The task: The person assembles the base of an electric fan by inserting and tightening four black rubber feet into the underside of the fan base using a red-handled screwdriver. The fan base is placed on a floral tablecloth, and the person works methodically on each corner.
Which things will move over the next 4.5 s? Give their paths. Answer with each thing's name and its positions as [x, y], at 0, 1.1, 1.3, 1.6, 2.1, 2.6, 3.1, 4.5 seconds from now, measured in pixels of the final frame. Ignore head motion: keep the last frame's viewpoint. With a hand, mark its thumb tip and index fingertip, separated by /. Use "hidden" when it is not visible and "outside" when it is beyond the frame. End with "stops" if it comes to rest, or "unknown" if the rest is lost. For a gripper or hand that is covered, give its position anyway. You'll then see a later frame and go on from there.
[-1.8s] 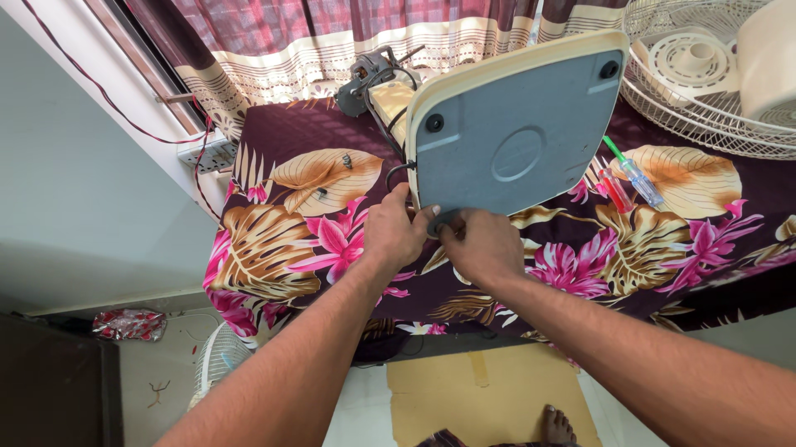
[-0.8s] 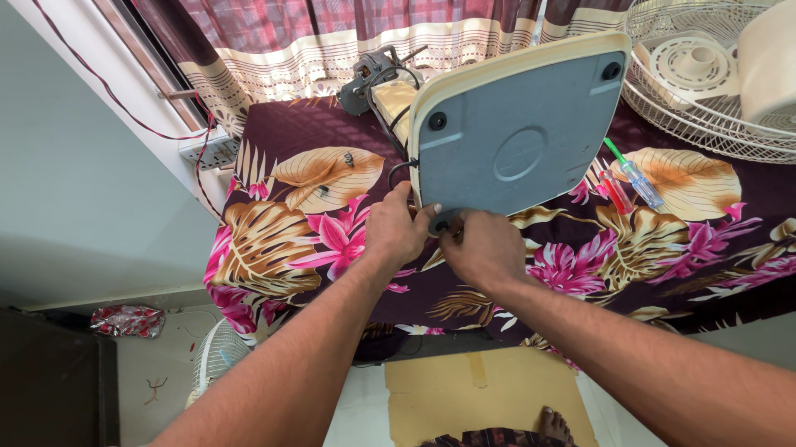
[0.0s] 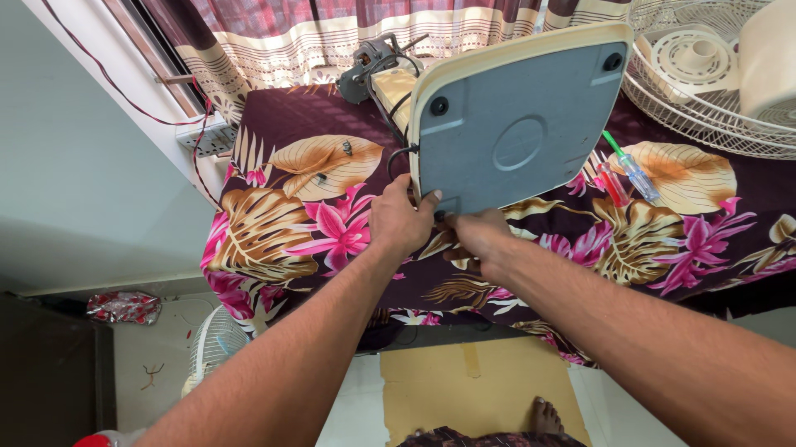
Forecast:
red-handled screwdriver: [609, 180] [609, 180] [609, 180] [609, 180] [615, 182] [600, 189] [541, 234] [488, 282]
left hand: [438, 196]/[421, 187] [580, 175]/[586, 179] [593, 180]/[593, 177] [593, 190]/[575, 171] [592, 204]/[561, 183] [574, 205]/[559, 196] [537, 203]/[524, 216] [452, 236]/[454, 229]
right hand: [447, 218]/[442, 232] [615, 173]/[617, 184] [622, 178]/[624, 183] [609, 187]/[618, 183] [601, 205]/[610, 205] [583, 223]/[576, 214] [537, 271]/[537, 257] [488, 309]/[490, 313]

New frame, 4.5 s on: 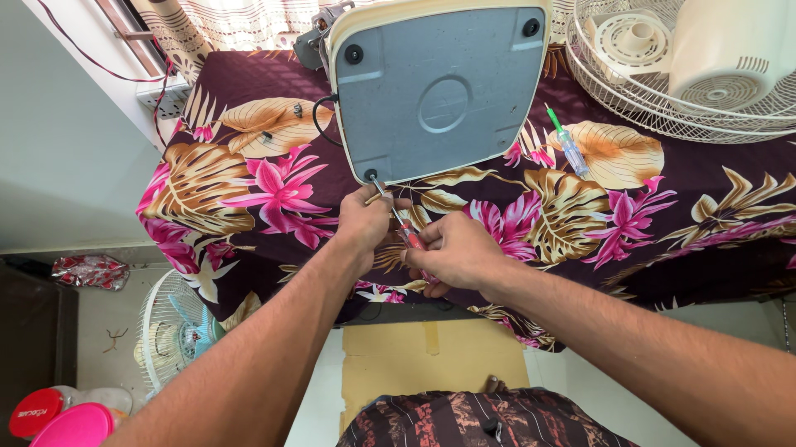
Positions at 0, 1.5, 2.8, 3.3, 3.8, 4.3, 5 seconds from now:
red-handled screwdriver: [408, 231] [409, 223] [399, 226] [400, 232] [399, 225] [406, 222] [397, 213]
left hand: [388, 193]/[393, 188] [388, 201]/[403, 197] [380, 204]/[395, 199] [387, 207]/[398, 199] [383, 202]/[398, 201] [387, 203]/[398, 196] [367, 177]/[359, 151]
right hand: [405, 256]/[411, 263] [404, 253]/[437, 241] [400, 252]/[423, 261] [407, 231]/[402, 263] [402, 248]/[407, 272] [403, 246]/[429, 245] [401, 220]/[407, 256]

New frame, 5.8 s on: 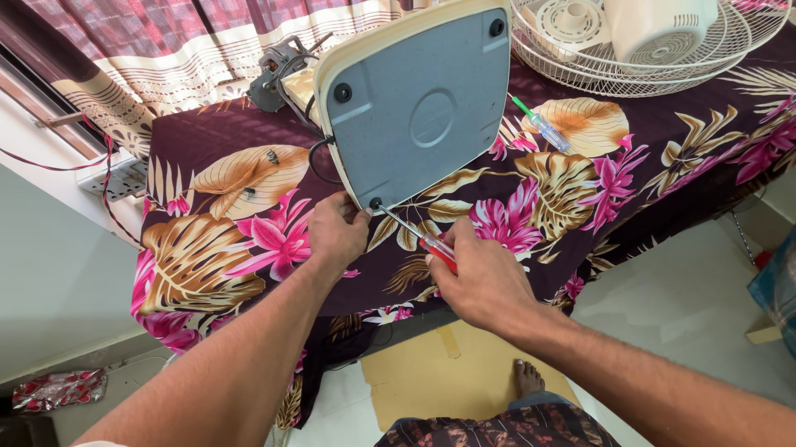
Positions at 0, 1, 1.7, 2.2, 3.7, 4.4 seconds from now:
right hand: [436, 260]/[455, 247] [425, 250]/[447, 251] [423, 256]/[438, 248] [425, 238]/[417, 259] [432, 242]/[428, 263] [430, 241]/[421, 267]

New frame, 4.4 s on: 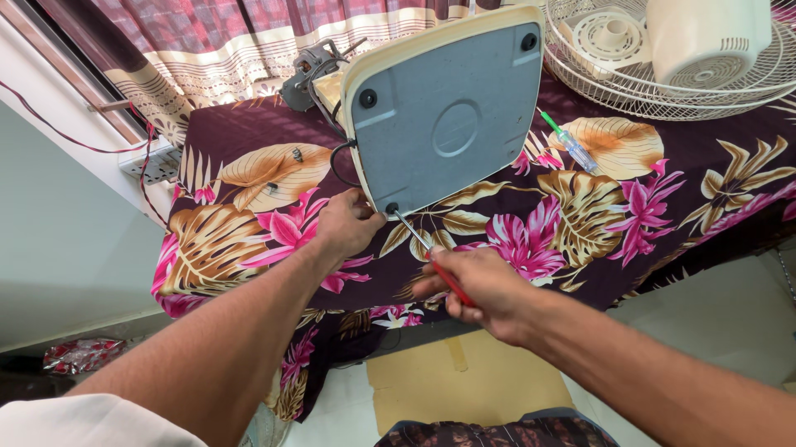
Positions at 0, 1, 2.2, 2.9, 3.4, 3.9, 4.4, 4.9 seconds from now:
red-handled screwdriver: [435, 261] [436, 257] [440, 253] [439, 265] [530, 216] [590, 181] [602, 153] [590, 154]
left hand: [382, 218]/[375, 199] [382, 220]/[374, 202] [383, 218]/[371, 206] [381, 210]/[381, 227] [499, 177]/[503, 193] [572, 172]/[565, 169] [599, 162]/[587, 151] [594, 161]/[577, 151]
right hand: [436, 248]/[425, 274] [434, 271]/[452, 259] [435, 249]/[440, 267] [438, 257]/[440, 278] [535, 206]/[522, 222] [592, 171]/[580, 191] [600, 145]/[595, 164] [590, 146]/[588, 152]

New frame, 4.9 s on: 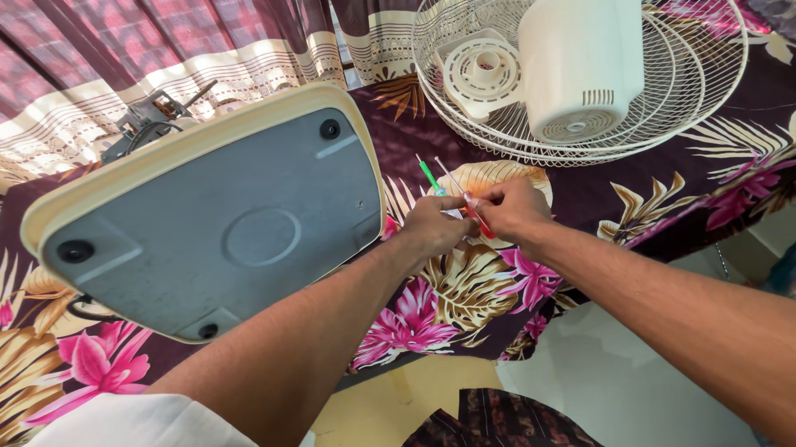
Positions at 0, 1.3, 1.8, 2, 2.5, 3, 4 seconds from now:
red-handled screwdriver: [474, 211] [493, 212] stops
black rubber foot: [93, 293] [93, 293] [93, 293] [93, 293] [93, 293] [93, 293] [112, 286]
left hand: [476, 222]/[464, 204] [367, 283]/[377, 283] [224, 355]/[240, 345] [162, 352]/[181, 338] [81, 341]/[83, 322] [86, 348]/[83, 336] [94, 338]/[103, 324]
right hand: [473, 203]/[475, 207] [360, 243]/[370, 241] [210, 311]/[234, 331] [163, 325]/[180, 342] [64, 343]/[77, 335] [94, 308]/[105, 304] [119, 290]/[113, 274]

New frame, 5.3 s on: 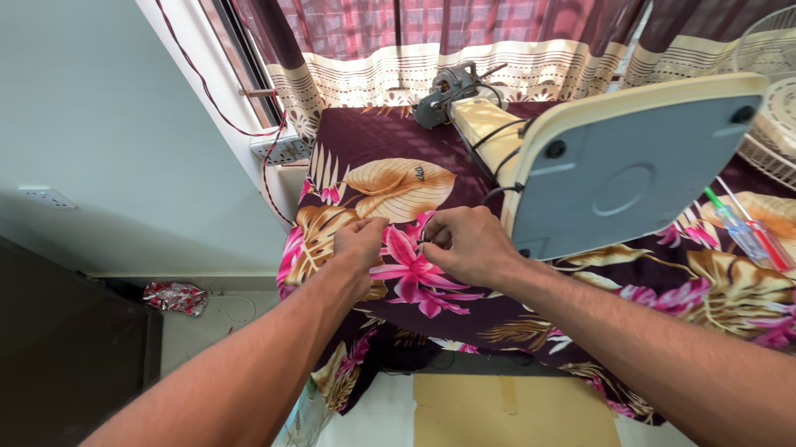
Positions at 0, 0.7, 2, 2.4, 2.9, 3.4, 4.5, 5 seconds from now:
cream fan base with gray underside: [624, 171] [624, 171] [621, 176] [593, 175] [593, 167] [597, 165] stops
black rubber foot: [423, 246] [546, 243] [719, 228] [700, 223] [677, 220] [661, 224] stops
left hand: [385, 220]/[384, 223] [534, 241]/[539, 242] [727, 158]/[777, 68] [683, 178]/[686, 68] [685, 163]/[686, 70] stops
right hand: [428, 247]/[432, 236] [563, 248]/[554, 233] [736, 239]/[728, 227] [714, 232]/[707, 221] [689, 231]/[681, 224] [670, 234]/[665, 225] [667, 227]/[665, 224] [671, 225]/[670, 227]

